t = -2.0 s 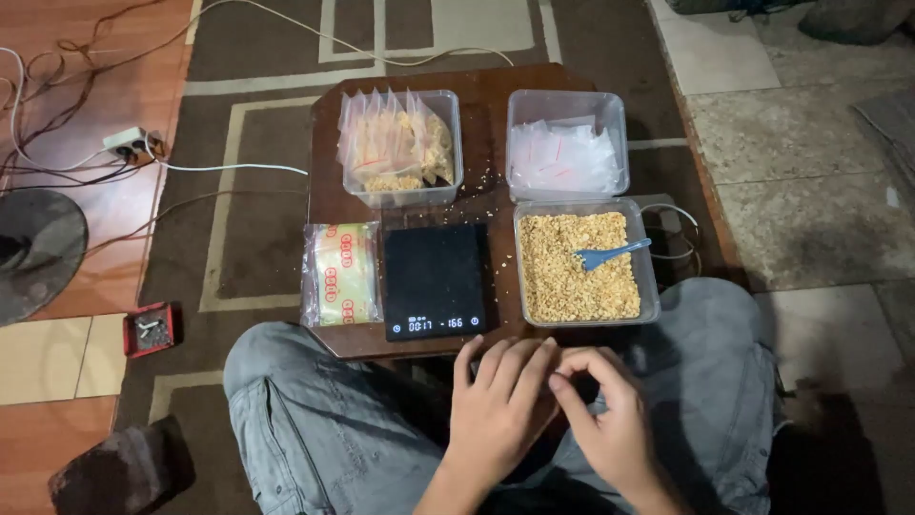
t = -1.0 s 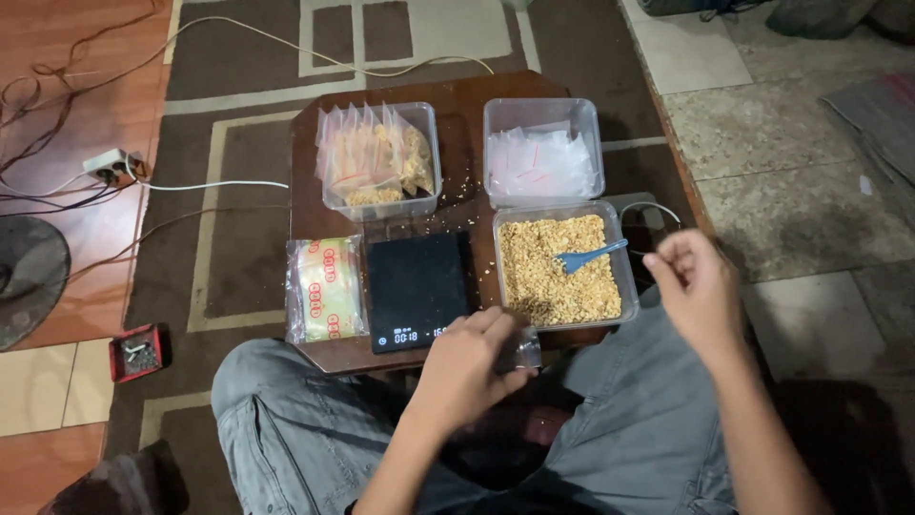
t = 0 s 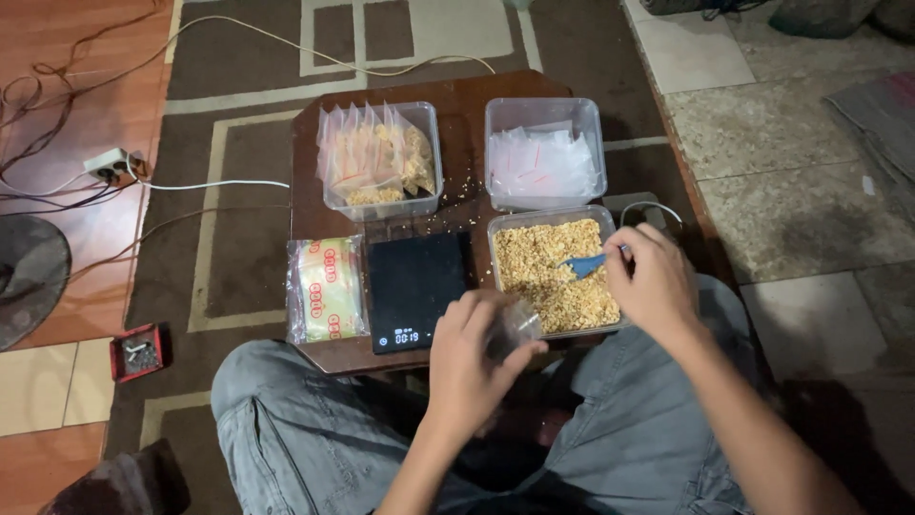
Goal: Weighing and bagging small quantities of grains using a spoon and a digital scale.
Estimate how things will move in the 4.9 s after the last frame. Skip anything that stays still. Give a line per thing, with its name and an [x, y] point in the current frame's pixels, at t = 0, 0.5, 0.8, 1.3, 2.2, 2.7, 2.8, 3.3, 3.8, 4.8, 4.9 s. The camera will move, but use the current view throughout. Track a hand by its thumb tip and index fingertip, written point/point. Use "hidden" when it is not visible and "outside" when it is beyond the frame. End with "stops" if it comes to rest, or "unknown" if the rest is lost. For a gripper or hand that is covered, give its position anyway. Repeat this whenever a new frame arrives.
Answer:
blue plastic spoon: [596, 262] [619, 249] [615, 246] [588, 281] [592, 257] [585, 284] [587, 281] [636, 240] [615, 246] [615, 250] [597, 255]
small clear zip bag: [515, 328] [565, 284] [553, 280] [544, 288] [548, 288] [547, 287] [548, 288] [550, 284] stops
left hand: [543, 350]/[515, 304] [582, 309]/[556, 254] [583, 294]/[560, 251] [584, 304]/[549, 257] [582, 308]/[551, 257] [579, 306]/[552, 260] [580, 304]/[551, 261] [584, 306]/[551, 256] [578, 305]/[550, 255] [573, 305]/[548, 257] [570, 304]/[546, 256]
right hand: [614, 255]/[613, 255] [637, 240]/[634, 242] [652, 233]/[641, 231] [597, 275]/[597, 271] [618, 249]/[611, 244] [596, 278]/[596, 276] [602, 275]/[600, 275] [667, 234]/[657, 234] [644, 238]/[638, 236] [646, 245]/[636, 239] [626, 250]/[621, 240]

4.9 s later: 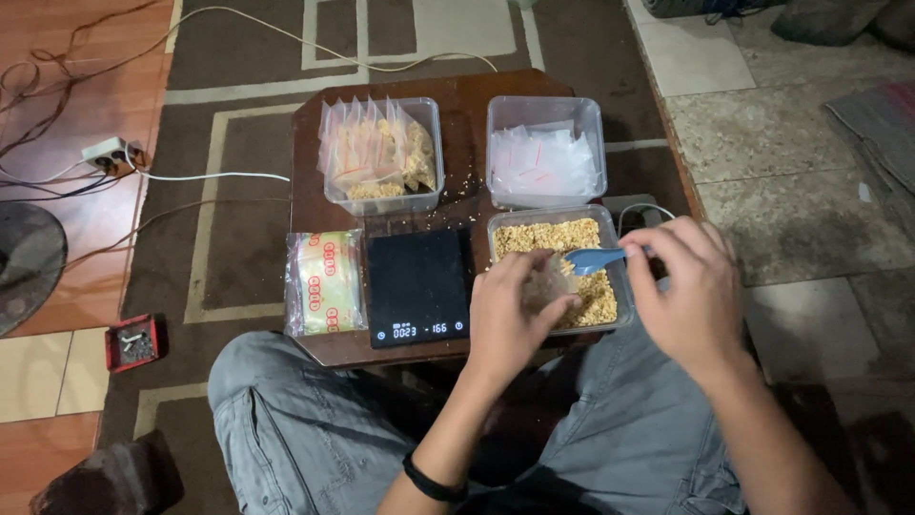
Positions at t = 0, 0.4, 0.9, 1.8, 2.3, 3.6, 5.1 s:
blue plastic spoon: [605, 257] [607, 263] [600, 265] [619, 249] [593, 281] [614, 259] [606, 275]
left hand: [575, 305]/[551, 256] [568, 296]/[549, 255] [571, 292]/[539, 249] [580, 301]/[553, 258] [582, 303]/[555, 261] [576, 295]/[545, 256] [566, 288]/[539, 245]
right hand: [633, 252]/[628, 242] [629, 255]/[627, 255] [619, 262]/[614, 263] [655, 247]/[648, 244] [609, 282]/[609, 274] [641, 255]/[635, 252] [628, 273]/[624, 270]

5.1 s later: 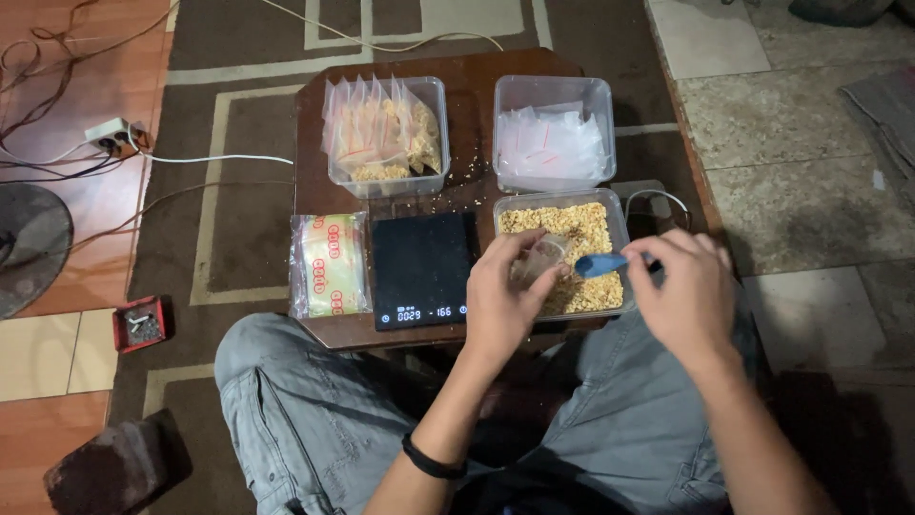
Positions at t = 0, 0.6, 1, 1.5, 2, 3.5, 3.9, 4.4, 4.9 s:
blue plastic spoon: [612, 262] [625, 247] [609, 247] [593, 274] [634, 243] [630, 243] [599, 237] [594, 276] [625, 244]
small clear zip bag: [536, 263] [544, 264] [562, 273] [541, 259] [549, 267] stops
left hand: [571, 274]/[545, 231] [577, 277]/[548, 228] [598, 288]/[567, 238] [575, 271]/[547, 229] [582, 282]/[554, 231] [581, 280]/[551, 234] [580, 280]/[548, 231] [571, 268]/[549, 227] [572, 285]/[551, 234]
right hand: [635, 259]/[630, 257] [647, 245]/[642, 247] [641, 249]/[636, 235] [607, 270]/[606, 269] [664, 240]/[650, 238] [654, 249]/[644, 244] [628, 241]/[617, 232] [613, 271]/[609, 269] [650, 243]/[638, 241]

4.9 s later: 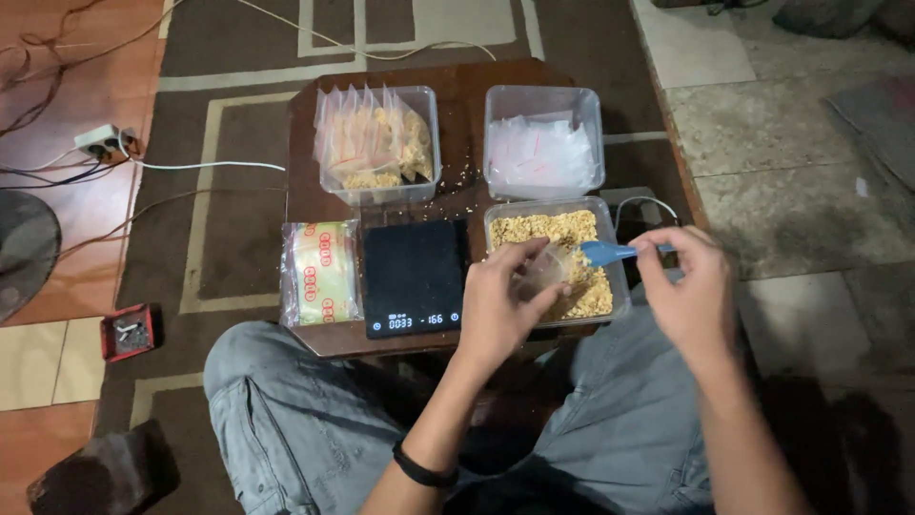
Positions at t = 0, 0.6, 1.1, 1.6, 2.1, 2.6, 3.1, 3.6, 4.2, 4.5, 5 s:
blue plastic spoon: [620, 252] [618, 249] [590, 275] [617, 249] [602, 266] [592, 268] [613, 248] [614, 269] [611, 266] [621, 248] [615, 258]
left hand: [568, 293]/[547, 242] [565, 285]/[551, 252] [567, 284]/[542, 239] [574, 292]/[550, 241] [566, 284]/[549, 246] [562, 280]/[540, 240] [574, 288]/[545, 243] [556, 278]/[541, 243] [567, 283]/[545, 243] [570, 295]/[553, 244] [563, 286]/[551, 256]
right hand: [645, 251]/[633, 250] [648, 252]/[642, 244] [602, 273]/[598, 274] [646, 247]/[634, 245] [624, 264]/[622, 263] [611, 269]/[607, 267] [643, 251]/[638, 243] [643, 264]/[636, 262] [630, 263]/[627, 264] [650, 243]/[636, 243] [641, 255]/[637, 253]

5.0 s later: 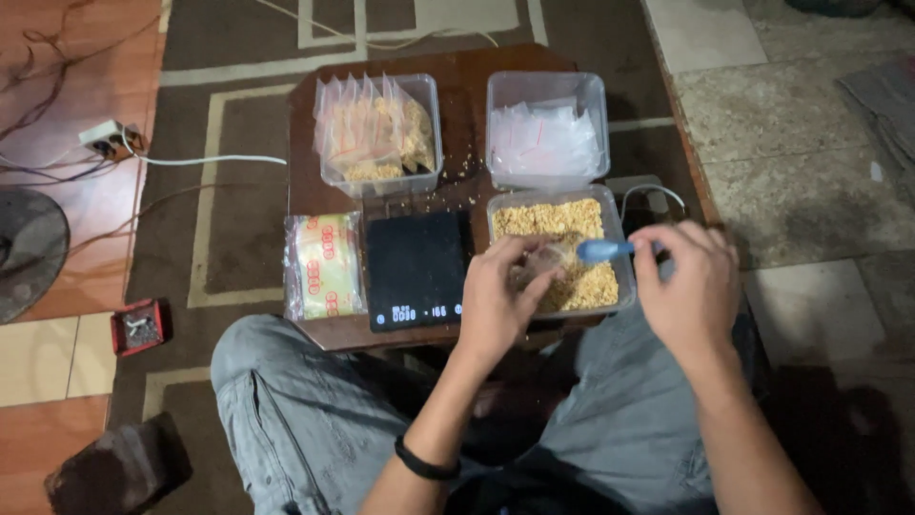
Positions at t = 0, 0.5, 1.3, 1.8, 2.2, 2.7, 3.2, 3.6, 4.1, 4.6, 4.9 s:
blue plastic spoon: [615, 249] [591, 268] [612, 237] [582, 268] [608, 250] [596, 242] [580, 254] [584, 252] stops
left hand: [562, 278]/[549, 247] [564, 278]/[547, 240] [565, 282]/[547, 243] [559, 284]/[547, 239] [565, 282]/[546, 238] [568, 283]/[545, 236] [442, 340]/[416, 289] [418, 369]/[399, 312] [412, 369]/[392, 300] [401, 367]/[389, 302] [402, 364]/[395, 306]
right hand: [641, 245]/[637, 243] [610, 263]/[605, 263] [645, 239]/[639, 230] [595, 264]/[593, 264] [636, 249]/[626, 250] [624, 237]/[612, 232] [606, 249]/[598, 246] [616, 249]/[611, 239] stops

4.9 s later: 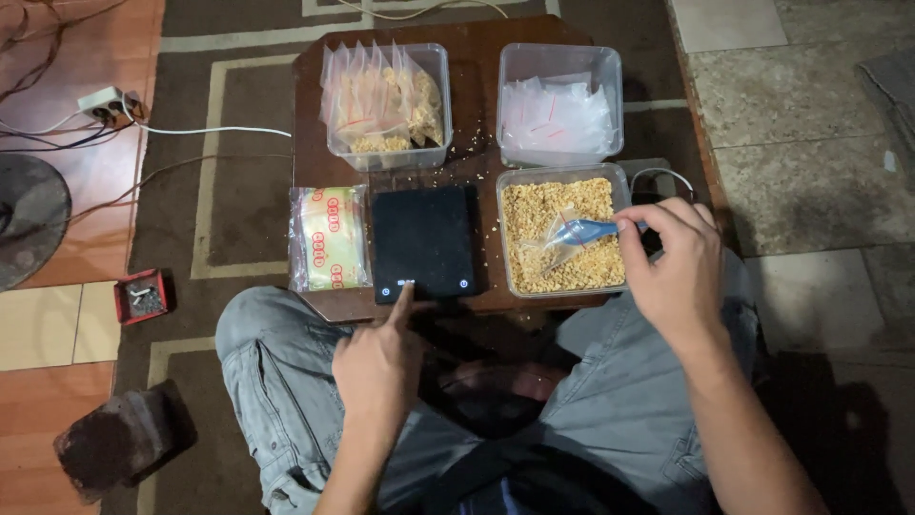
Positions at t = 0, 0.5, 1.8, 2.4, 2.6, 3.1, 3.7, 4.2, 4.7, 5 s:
blue plastic spoon: [598, 229] [594, 231] [594, 234] [593, 233] [594, 234] [589, 234] [624, 215] [598, 235] [614, 230] [617, 221]
small clear zip bag: [548, 248] [548, 248] [548, 248] [548, 248] [548, 248] [548, 248] [552, 243] [546, 239] [532, 233] [533, 236]
left hand: [406, 342]/[400, 283] [410, 297]/[336, 219] [390, 297]/[319, 246] [430, 338]/[431, 188] [414, 311]/[453, 180] [480, 334]/[477, 174] [557, 262]/[546, 218] [557, 251]/[544, 206] [543, 241]/[523, 206] [547, 247]/[525, 213]
right hand: [626, 226]/[621, 218] [623, 229]/[614, 225] [622, 231]/[612, 230] [621, 230]/[611, 227] [621, 232]/[611, 229] [612, 232]/[608, 224] [661, 218]/[656, 208] [614, 234]/[613, 231] [639, 228]/[635, 229] [641, 222]/[634, 219]

